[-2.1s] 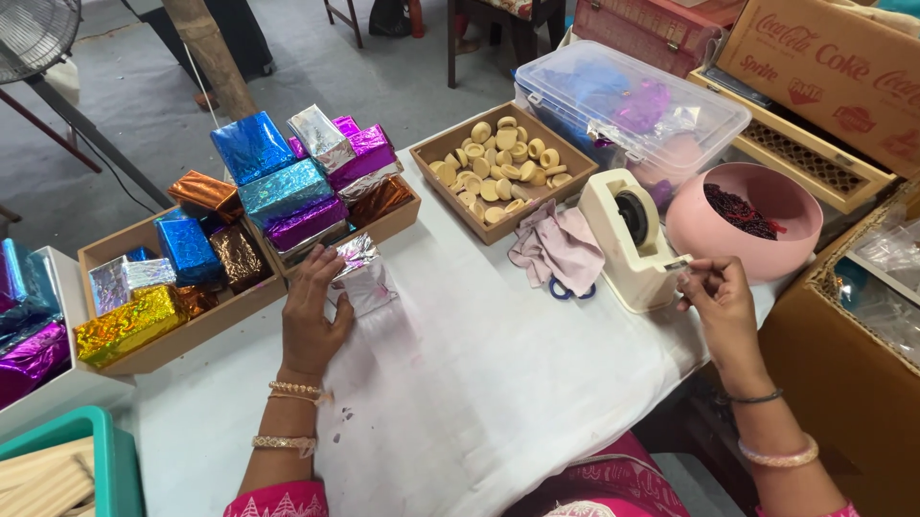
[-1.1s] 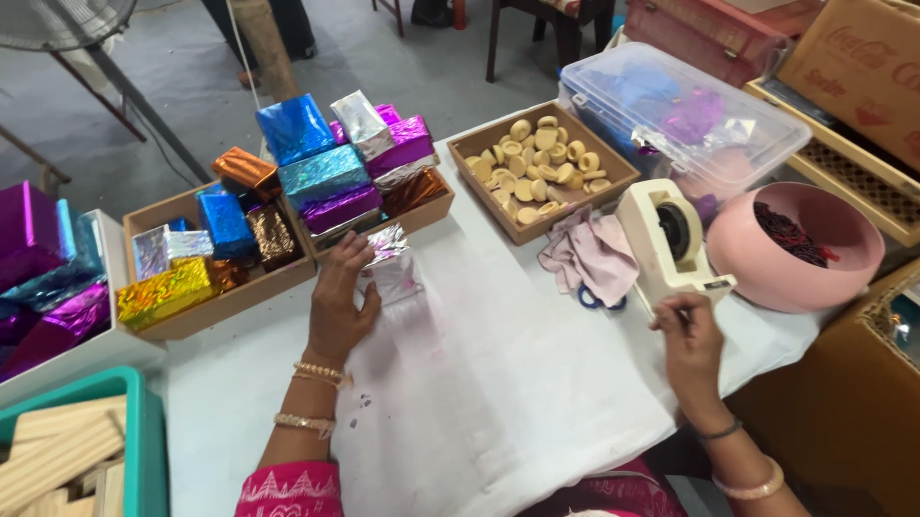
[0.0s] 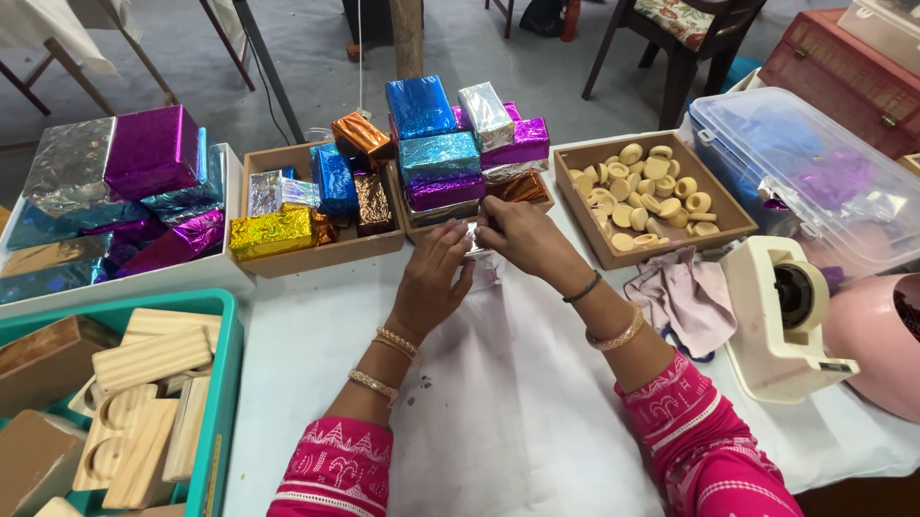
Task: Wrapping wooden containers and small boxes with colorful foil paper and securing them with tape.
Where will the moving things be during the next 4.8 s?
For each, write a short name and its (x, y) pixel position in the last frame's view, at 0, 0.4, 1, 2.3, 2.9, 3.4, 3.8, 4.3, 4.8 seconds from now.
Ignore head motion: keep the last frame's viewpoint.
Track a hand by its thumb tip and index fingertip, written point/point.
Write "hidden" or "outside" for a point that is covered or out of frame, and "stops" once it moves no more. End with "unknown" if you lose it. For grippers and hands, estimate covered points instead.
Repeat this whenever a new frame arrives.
small silver foil-wrapped box: (482, 256) (481, 262) (479, 247) (464, 246) (361, 197) (161, 189) (193, 206) (173, 231) (173, 231)
hinged wooden box: (29, 460) (29, 460) (29, 460) (29, 460) (29, 460) (29, 460) (29, 460) (29, 460) (10, 475)
left hand: (469, 259)/(470, 236) (470, 262)/(469, 236) (470, 262)/(465, 234) (461, 276)/(469, 244) (358, 241)/(363, 204) (150, 211)/(159, 186) (183, 243)/(173, 197) (99, 315)/(86, 310) (2, 447)/outside
right hand: (477, 227)/(487, 223) (475, 234)/(485, 214) (492, 239)/(488, 216) (495, 219)/(471, 228) (479, 237)/(472, 250) (480, 245)/(472, 250) (478, 242)/(471, 247) (477, 242)/(470, 246) (472, 241)/(463, 243)

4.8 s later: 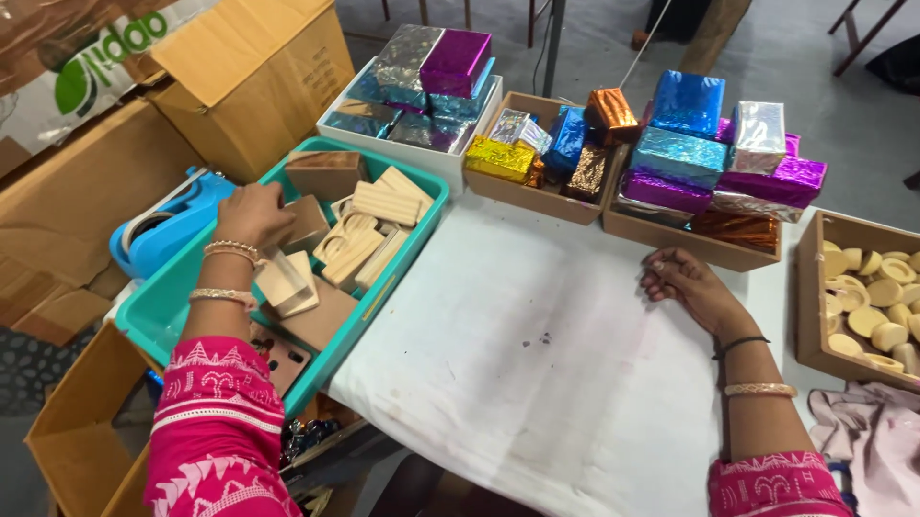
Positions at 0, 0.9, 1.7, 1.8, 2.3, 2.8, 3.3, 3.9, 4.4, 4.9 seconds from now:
hinged wooden box: (298, 224) (302, 193) (644, 264) (665, 273) (687, 265) (675, 282) (672, 278) (685, 274) (674, 243) (664, 245)
left hand: (290, 212)/(280, 205) (302, 234)/(274, 173) (597, 258)/(599, 257) (621, 254)/(626, 275) (651, 311)/(635, 234) (641, 309)/(645, 251) (639, 312)/(653, 256) (625, 273)/(686, 262) (657, 279)/(637, 201) (604, 242)/(613, 218)
right hand: (658, 264)/(648, 262) (658, 266)/(649, 265) (665, 285)/(652, 231) (674, 286)/(661, 223) (688, 244)/(674, 253) (677, 300)/(678, 235) (665, 314)/(675, 236) (696, 266)/(661, 270) (662, 259)/(674, 218) (720, 259)/(682, 249)

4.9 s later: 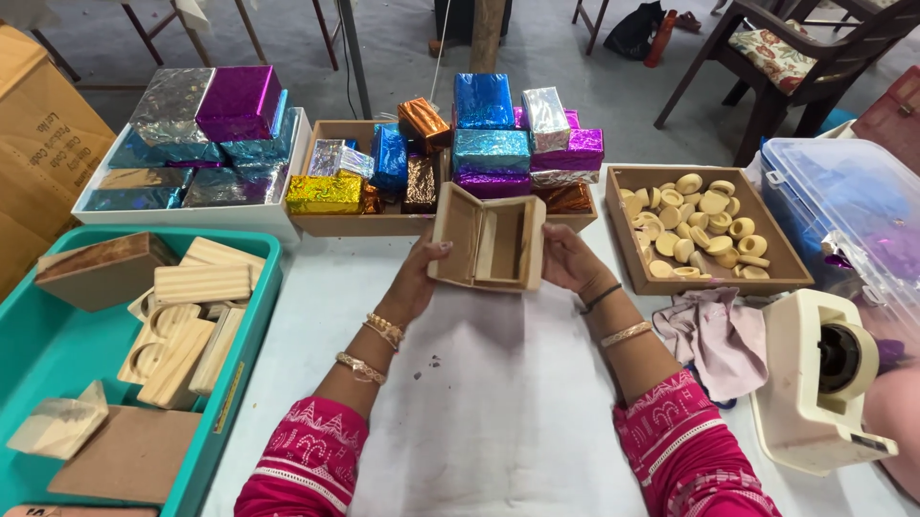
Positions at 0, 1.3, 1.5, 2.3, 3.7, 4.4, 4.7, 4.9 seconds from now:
hinged wooden box: (487, 241) (510, 277) (505, 269) (505, 282) (511, 276) (519, 274) (535, 272) (541, 274)
pale pink cloth: (712, 340) (642, 297) (505, 274) (534, 280) (506, 301) (600, 306) (609, 295) (626, 300)
left hand: (444, 249)/(447, 221) (471, 247)/(486, 253) (469, 245)/(484, 257) (476, 256)/(489, 254) (486, 258)/(490, 249) (497, 260)/(497, 242) (522, 271)/(509, 233) (521, 279)/(523, 250)
right hand: (545, 228)/(514, 229) (625, 259)/(619, 240) (508, 274)/(494, 258) (539, 267)/(542, 254) (519, 310)/(507, 304) (619, 302)/(616, 299) (620, 334)/(611, 303) (647, 338)/(635, 307)

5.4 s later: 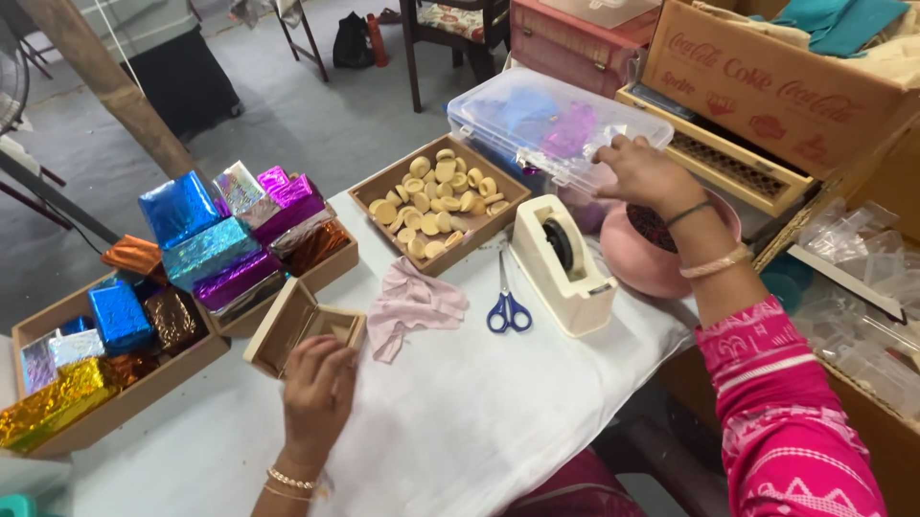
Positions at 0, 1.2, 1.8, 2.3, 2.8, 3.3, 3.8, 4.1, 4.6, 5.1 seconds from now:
clear plastic lidded storage box: (558, 132) (570, 118) (557, 123) (559, 118) (566, 110) (556, 121) (562, 124) (565, 128) (562, 125) (562, 118)
round pink lid: (593, 178) (593, 178) (572, 179) (574, 164) (545, 110) (542, 138) stops
purple foil sheets: (569, 129) (569, 129) (541, 139) (537, 134) (578, 110) (573, 128) stops
left hand: (347, 361)/(349, 349) (560, 170)/(551, 165) (549, 168)/(537, 165) (547, 166)/(534, 166) (545, 174)/(540, 181) (545, 166)/(536, 172) (533, 190)/(528, 184) (500, 242)/(500, 233) (495, 264)/(496, 257) (577, 181)/(570, 146)
right hand: (594, 195)/(594, 164) (604, 149)/(616, 134) (580, 158)/(579, 155) (579, 148)/(580, 142) (550, 108)/(551, 98) (573, 171)/(582, 155) (582, 175)/(584, 165) (582, 160)/(578, 167) (569, 159)/(571, 154) (575, 153)/(561, 161)

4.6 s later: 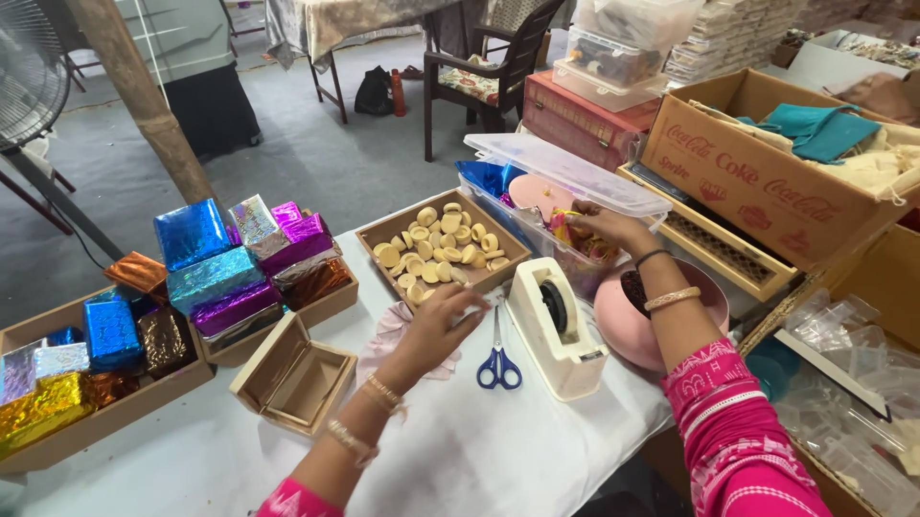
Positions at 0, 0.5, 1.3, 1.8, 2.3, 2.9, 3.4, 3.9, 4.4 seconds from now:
yellow and pink fabric pouch: (572, 230) (588, 237) (468, 278) (363, 410) (334, 408) (335, 392) (339, 401) (357, 396) (355, 424)
left hand: (483, 316)/(484, 309) (572, 243)/(567, 210) (445, 272)/(458, 273) (349, 380)/(354, 372) (325, 376)/(300, 352) (340, 373)/(341, 377) (337, 378)/(334, 382) (359, 387)/(356, 387) (343, 381)/(343, 379)
right hand: (567, 220)/(569, 216) (573, 216)/(559, 222) (566, 253)/(565, 248) (441, 311)/(442, 297) (360, 373)/(357, 339) (369, 370)/(366, 332) (357, 400)/(352, 386) (378, 418)/(377, 414) (383, 437)/(374, 428)

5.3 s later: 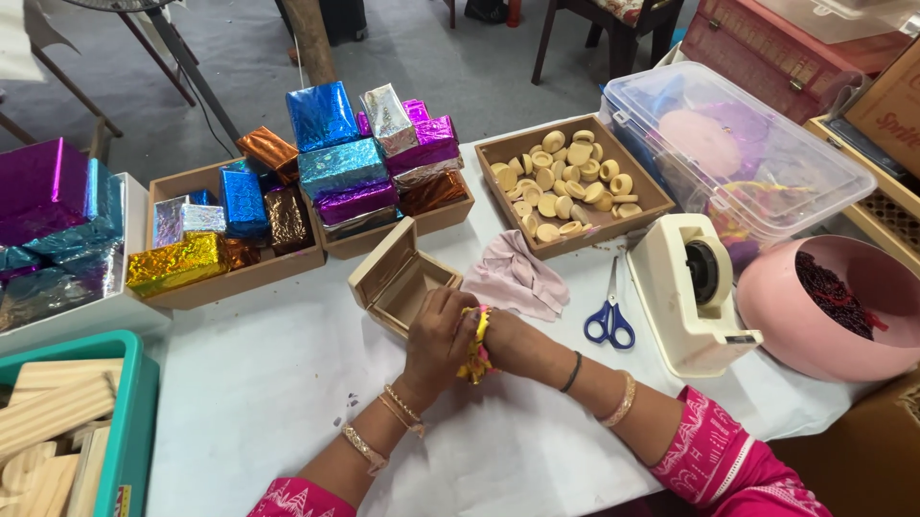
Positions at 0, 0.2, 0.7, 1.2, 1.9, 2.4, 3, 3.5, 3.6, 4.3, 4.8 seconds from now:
yellow and pink fabric pouch: (474, 346) (482, 344) (475, 356) (482, 357) (483, 360) (480, 361) (484, 364) (483, 366) (482, 365) (468, 367) (465, 365)
dark bead string with red tassel: hidden hidden hidden hidden (490, 312) (487, 309) (498, 313) (508, 299) (510, 300) hidden hidden
left hand: (474, 310)/(471, 304) (483, 319)/(482, 288) (504, 340)/(502, 324) (493, 335)/(488, 315) (469, 330)/(468, 317) (467, 329)/(469, 303) (485, 336)/(482, 325) (476, 334)/(483, 324) (471, 336)/(477, 324) (456, 322)/(462, 305) (458, 323)/(461, 312)
right hand: (475, 356)/(471, 341) (486, 350)/(483, 337) (468, 360)/(452, 335) (491, 360)/(488, 358) (502, 314)/(497, 304) (495, 312)/(486, 305) (499, 285)/(497, 273) (540, 250)/(539, 232) (548, 250)/(544, 225) (484, 345)/(473, 324) (484, 361)/(465, 324)

